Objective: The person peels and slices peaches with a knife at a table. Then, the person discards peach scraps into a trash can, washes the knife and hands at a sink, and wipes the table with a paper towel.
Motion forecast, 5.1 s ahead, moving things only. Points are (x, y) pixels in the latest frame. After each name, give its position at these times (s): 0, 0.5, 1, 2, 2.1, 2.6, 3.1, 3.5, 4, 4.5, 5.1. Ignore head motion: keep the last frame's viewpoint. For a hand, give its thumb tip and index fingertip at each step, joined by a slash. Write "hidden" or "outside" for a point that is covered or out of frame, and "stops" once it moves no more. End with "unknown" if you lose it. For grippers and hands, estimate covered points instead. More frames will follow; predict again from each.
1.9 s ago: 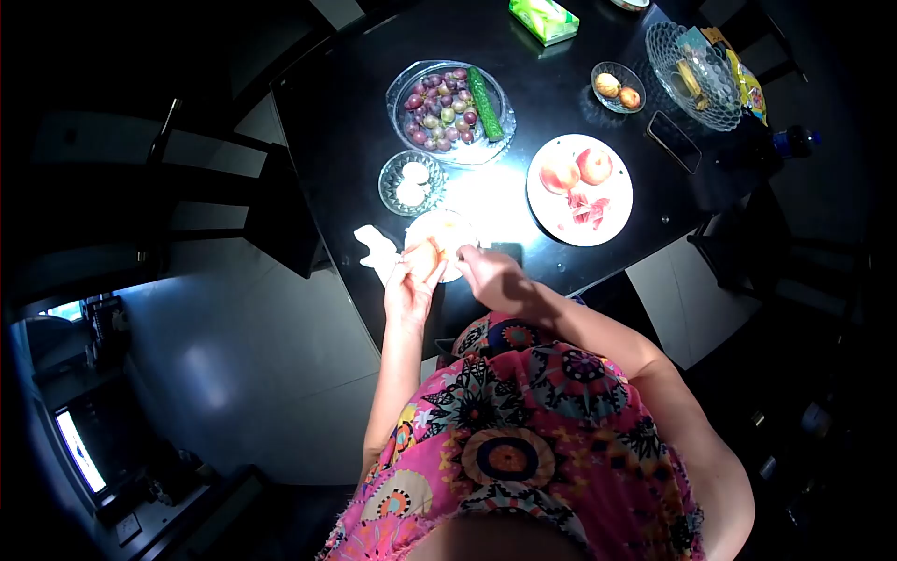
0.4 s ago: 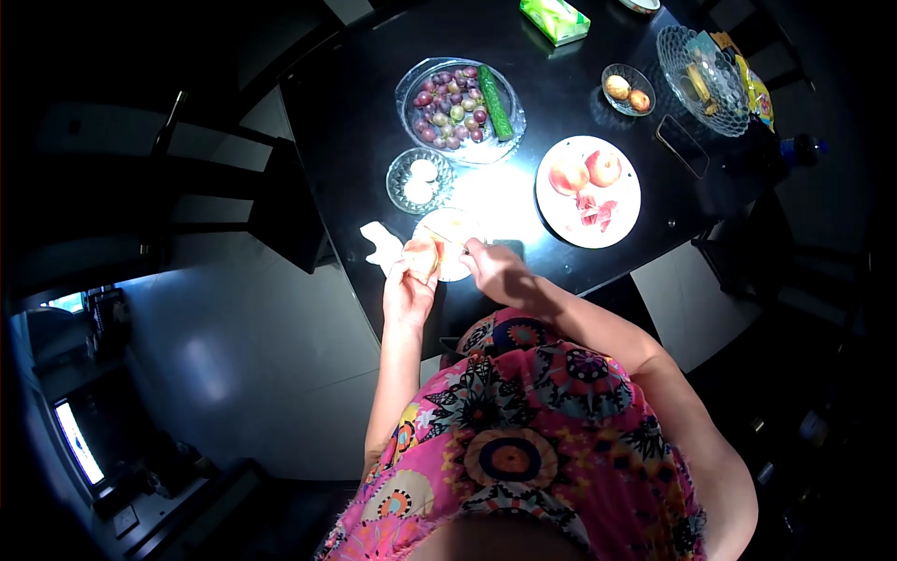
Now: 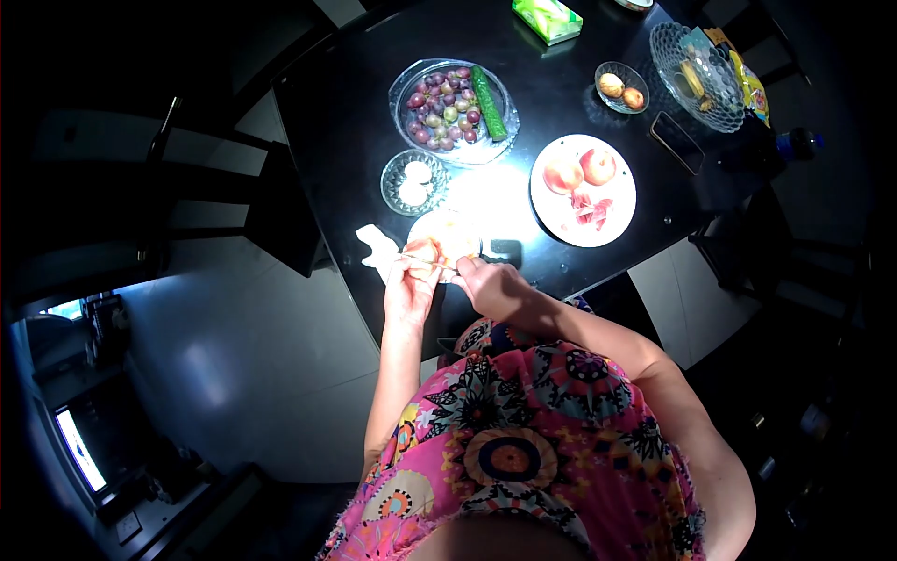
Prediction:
small kitchen knife: (435, 262) (442, 262) (452, 247) (435, 241) (431, 250) (434, 262) (442, 256) (448, 249) (437, 246) (431, 263) (430, 265)
left hand: (409, 257)/(417, 244) (413, 261)/(420, 243) (405, 262)/(408, 242) (420, 267)/(430, 243) (415, 265)/(423, 241) (414, 260)/(412, 242) (423, 261)/(420, 242) (417, 265)/(403, 238) (436, 254)/(430, 236) (402, 256)/(405, 237) (396, 247)/(413, 239)
right hand: (463, 280)/(466, 271) (465, 272)/(466, 267) (462, 261)/(468, 254) (452, 261)/(455, 250) (451, 271)/(456, 260) (458, 278)/(464, 271) (459, 269)/(464, 263) (461, 260)/(466, 259) (453, 264)/(453, 253) (449, 280)/(455, 268) (453, 277)/(461, 268)

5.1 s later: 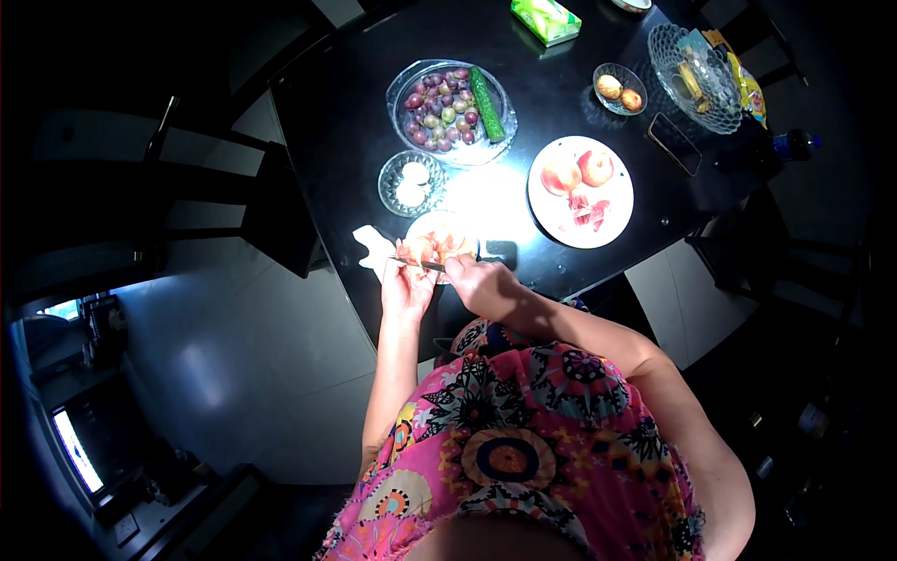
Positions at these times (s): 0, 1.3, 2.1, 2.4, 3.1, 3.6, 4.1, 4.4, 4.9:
small kitchen knife: (428, 265) (446, 247) (431, 267) (431, 264) (441, 255) (465, 238) (496, 228) (602, 198) (619, 179)
peeled peach: (415, 258) (422, 259) (419, 263) (419, 260) (424, 272) (419, 258) (435, 244) (585, 288) (630, 206)
left hand: (394, 248)/(410, 239) (419, 268)/(420, 244) (400, 253)/(418, 244) (400, 252)/(417, 245) (408, 259)/(421, 252) (412, 281)/(412, 240) (403, 225)/(456, 217) (564, 157)/(649, 199) (689, 104)/(726, 126)
right hand: (451, 277)/(458, 269) (461, 262)/(467, 257) (452, 280)/(460, 269) (454, 278)/(461, 268) (457, 267)/(462, 255) (465, 252)/(474, 251) (493, 245)/(504, 252) (600, 222)/(596, 223) (619, 202)/(618, 200)

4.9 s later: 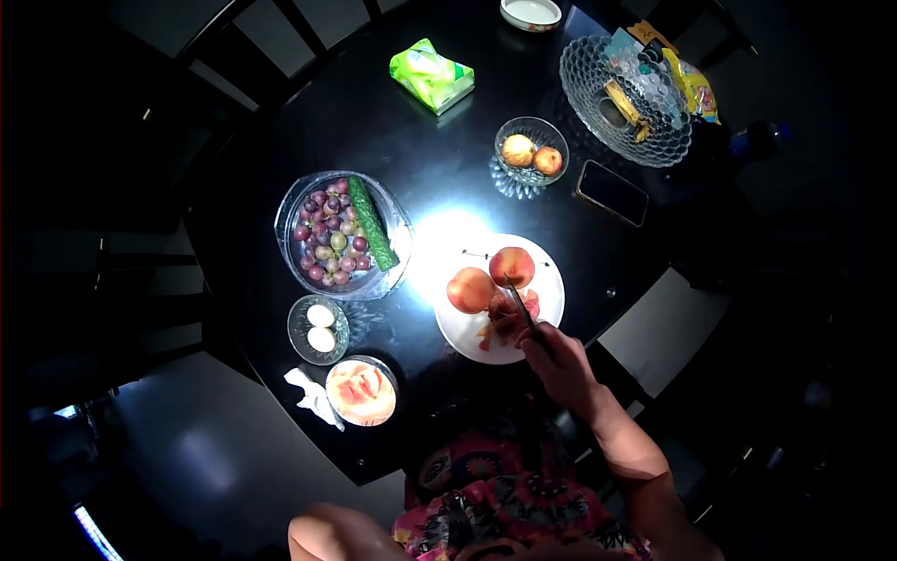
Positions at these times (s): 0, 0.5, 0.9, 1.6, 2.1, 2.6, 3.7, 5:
small kitchen knife: (526, 316) (529, 308) (553, 304) (537, 292) (533, 296) (531, 306) (537, 305) (560, 290)
peeled peach: (441, 529) (474, 472) (446, 203) (468, 199) (484, 197) (580, 417) hidden hidden
left hand: outside/(557, 538) (545, 545)/(621, 506) (541, 404)/(547, 385) (442, 191)/(427, 156) (440, 189)/(476, 181) (460, 410)/(582, 330) unknown
right hand: (526, 347)/(525, 345) (531, 335)/(528, 334) (547, 336)/(547, 338) (537, 315)/(536, 316) (534, 318)/(533, 319) (534, 342)/(531, 338) (537, 335)/(537, 338) (562, 325)/(564, 308)

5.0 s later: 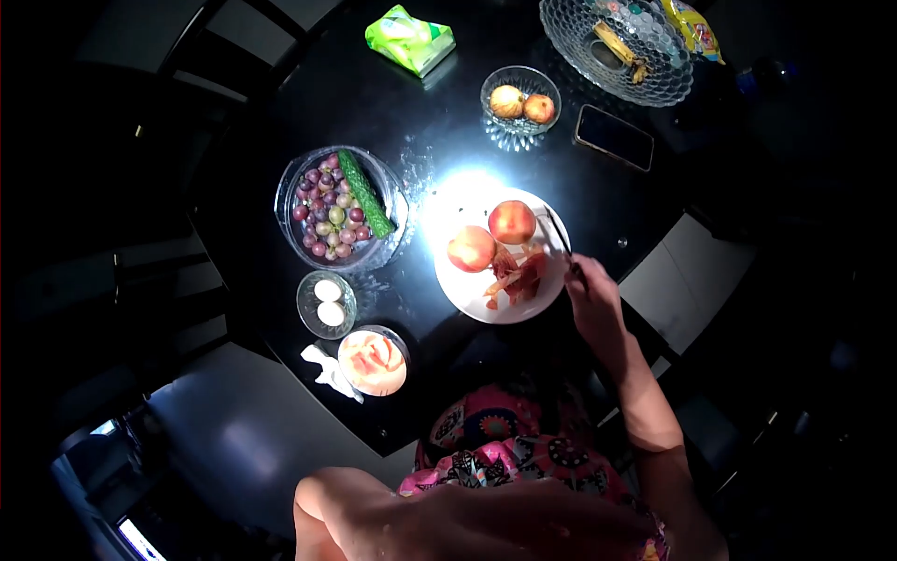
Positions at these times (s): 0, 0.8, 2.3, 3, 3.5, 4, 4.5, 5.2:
small kitchen knife: (563, 241) (481, 200) (483, 193) stops
pile of peach peels: (516, 276) (516, 276) (483, 301) (466, 292) (405, 341) (433, 529) (499, 534) hidden
left hand: outside (431, 452)/(469, 417) (460, 286)/(482, 298) (437, 276)/(465, 284) (387, 371)/(380, 351) (425, 542)/(421, 540) (500, 555)/(496, 546) outside
right hand: (566, 278)/(567, 261) (505, 195)/(503, 189) (497, 298)/(486, 292) (524, 314)/(519, 305) (388, 383)/(377, 377) (380, 552)/(376, 550) (424, 560)/(421, 560) (401, 546)/(401, 543)

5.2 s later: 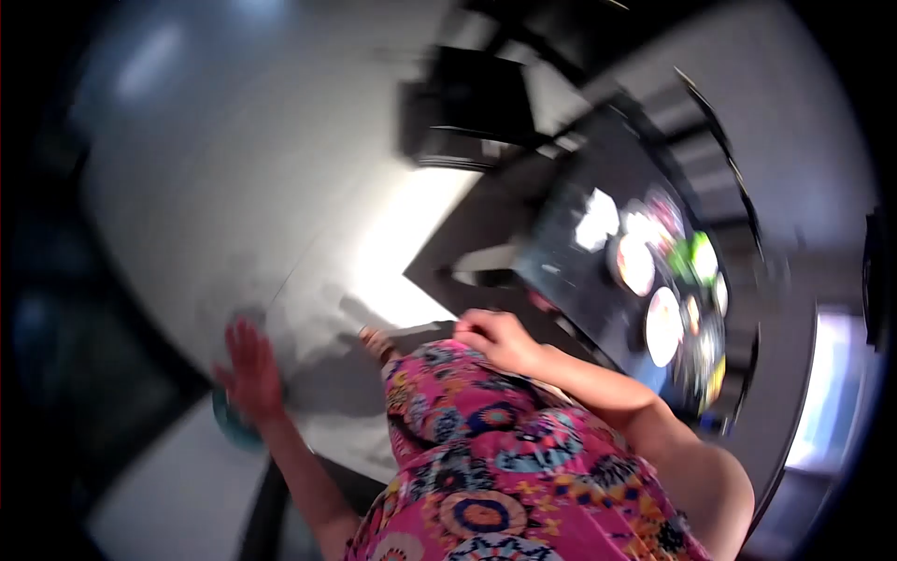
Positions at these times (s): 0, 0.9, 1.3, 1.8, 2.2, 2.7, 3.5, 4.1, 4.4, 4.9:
small kitchen knife: (674, 309) (674, 309) (674, 309) (674, 309) (674, 309) (674, 309) (674, 309) (672, 307) (689, 308) (695, 323)
white paper towel: (597, 220) (567, 245) (635, 294) (688, 304) (692, 305) (679, 266) (680, 281) (684, 267) (672, 270) (668, 283)
glass dish of grapes and a cucumber: (664, 224) (664, 224) (664, 224) (664, 224) (664, 224) (673, 230) (687, 218) stops
left hand: (215, 367)/(228, 325) (597, 242)/(605, 234) (613, 244)/(620, 246) (670, 255)/(671, 260) (686, 276)/(681, 280) (658, 260)/(657, 263) (683, 255)/(678, 257) (691, 263)/(691, 263) (676, 268)/(678, 262) (673, 285)/(673, 285)
right hand: (461, 337)/(465, 333) (572, 271)/(572, 254) (626, 311)/(632, 294) (699, 308)/(698, 304) (699, 302)/(698, 298) (681, 270)/(680, 266) (687, 276)/(688, 273) (680, 326)/(684, 316) (690, 326)/(690, 322) (693, 339)/(693, 336)

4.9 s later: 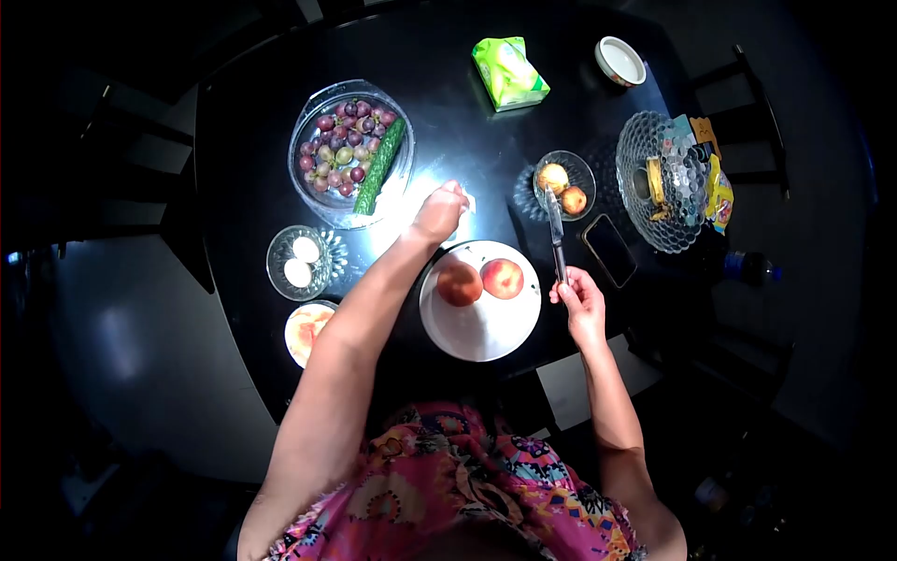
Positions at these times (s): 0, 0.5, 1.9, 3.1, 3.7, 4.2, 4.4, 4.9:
small kitchen knife: (556, 238) (450, 222) (218, 494) (358, 558) (362, 514) (368, 469) (358, 460) (309, 496)
white paper towel: (462, 208) (316, 326) hidden hidden hidden hidden hidden hidden
left hand: (466, 211)/(469, 209) (303, 323)/(307, 310) (303, 517)/(304, 510) outside (427, 541)/(426, 536) (459, 465)/(463, 459) (454, 463)/(463, 465) (405, 543)/(395, 542)
right hand: (561, 283)/(559, 274) (468, 280)/(459, 267) (234, 509)/(231, 505) outside (343, 523)/(347, 521) (360, 483)/(362, 480) (350, 473)/(352, 471) (302, 504)/(307, 501)

